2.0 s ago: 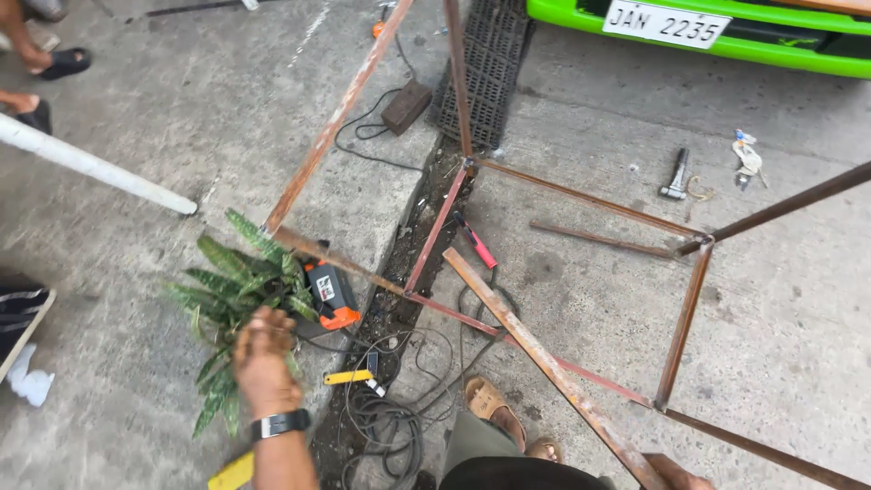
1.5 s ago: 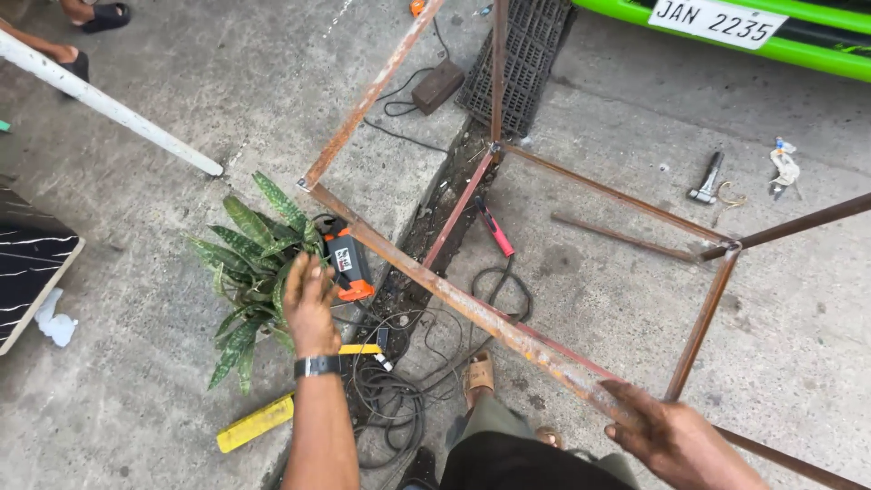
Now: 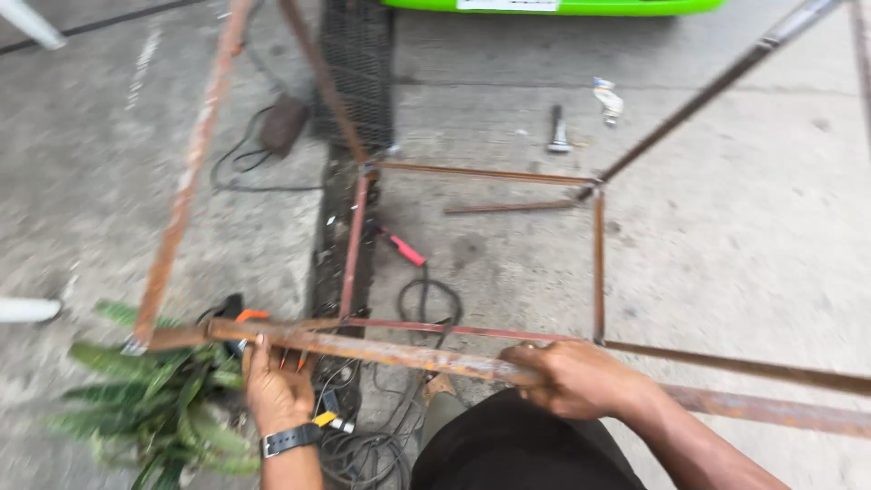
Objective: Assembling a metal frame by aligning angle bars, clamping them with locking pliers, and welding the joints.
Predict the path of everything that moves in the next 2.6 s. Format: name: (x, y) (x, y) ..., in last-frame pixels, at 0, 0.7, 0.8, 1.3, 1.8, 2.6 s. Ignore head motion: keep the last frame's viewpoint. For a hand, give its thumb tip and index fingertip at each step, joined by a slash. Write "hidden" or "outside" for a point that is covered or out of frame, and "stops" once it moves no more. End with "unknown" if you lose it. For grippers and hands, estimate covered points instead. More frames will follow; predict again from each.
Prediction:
long rusty angle bar: (544, 374) (487, 314) (492, 319) (497, 341) (463, 341) (471, 351)
left hand: (262, 337)/(258, 329) (263, 276)/(264, 275) (265, 281)/(265, 281) (229, 304)/(226, 307) (210, 353)/(197, 347) (208, 321)/(134, 329)
right hand: (526, 392)/(501, 357) (514, 326)/(483, 297) (529, 333)/(497, 303) (539, 355)/(493, 321) (544, 376)/(518, 330) (550, 377)/(522, 336)

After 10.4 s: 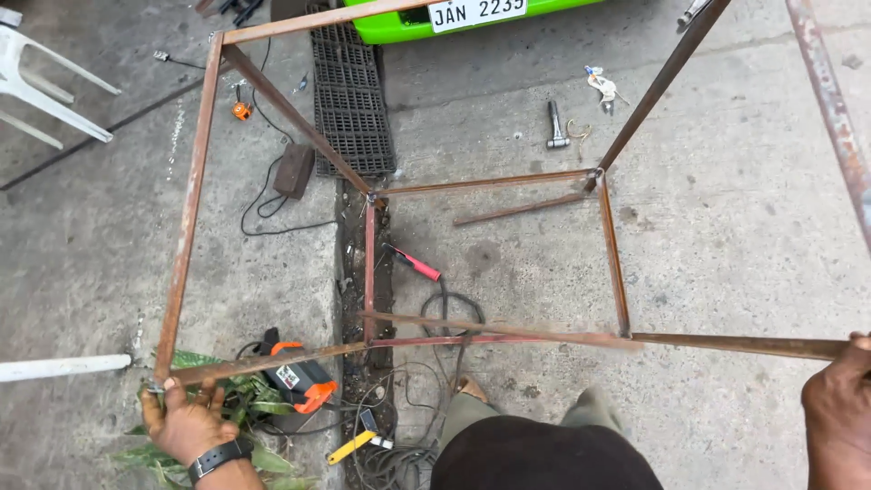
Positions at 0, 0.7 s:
left hand: (173, 380)/(151, 387) (511, 470)/(510, 468)
right hand: (858, 334)/(854, 354) (778, 437)/(792, 415)

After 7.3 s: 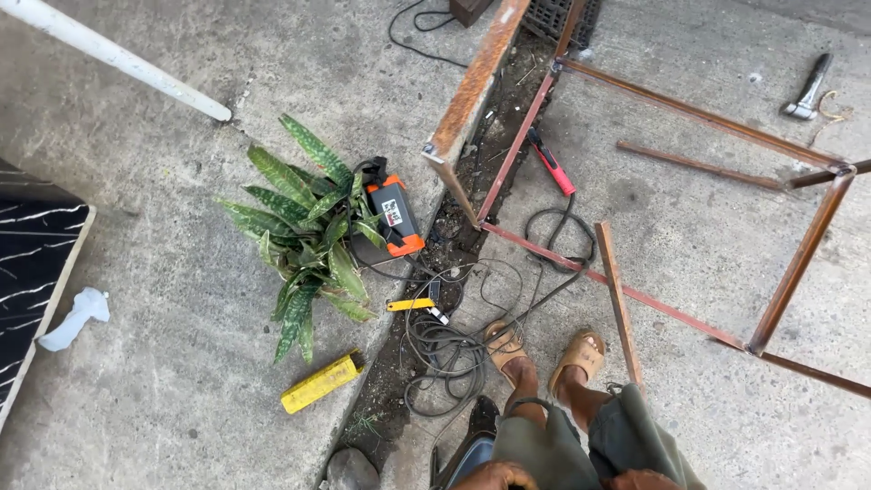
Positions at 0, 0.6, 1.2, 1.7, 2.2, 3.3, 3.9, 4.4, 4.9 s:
thin metal grounding rod with wire: (538, 286) (538, 286) (538, 286) (538, 286) (538, 286) (515, 294) (482, 248) (488, 254) (488, 254)
left hand: outside outside (571, 423)/(571, 425) unknown

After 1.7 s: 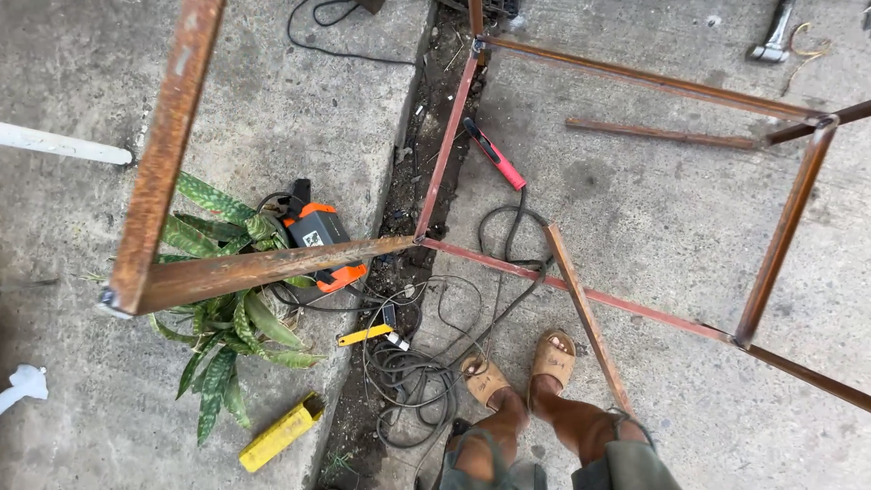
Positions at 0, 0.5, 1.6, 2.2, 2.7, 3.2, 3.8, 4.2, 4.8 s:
thin metal grounding rod with wire: (497, 299) (497, 299) (468, 310) (429, 262) (435, 268) stops

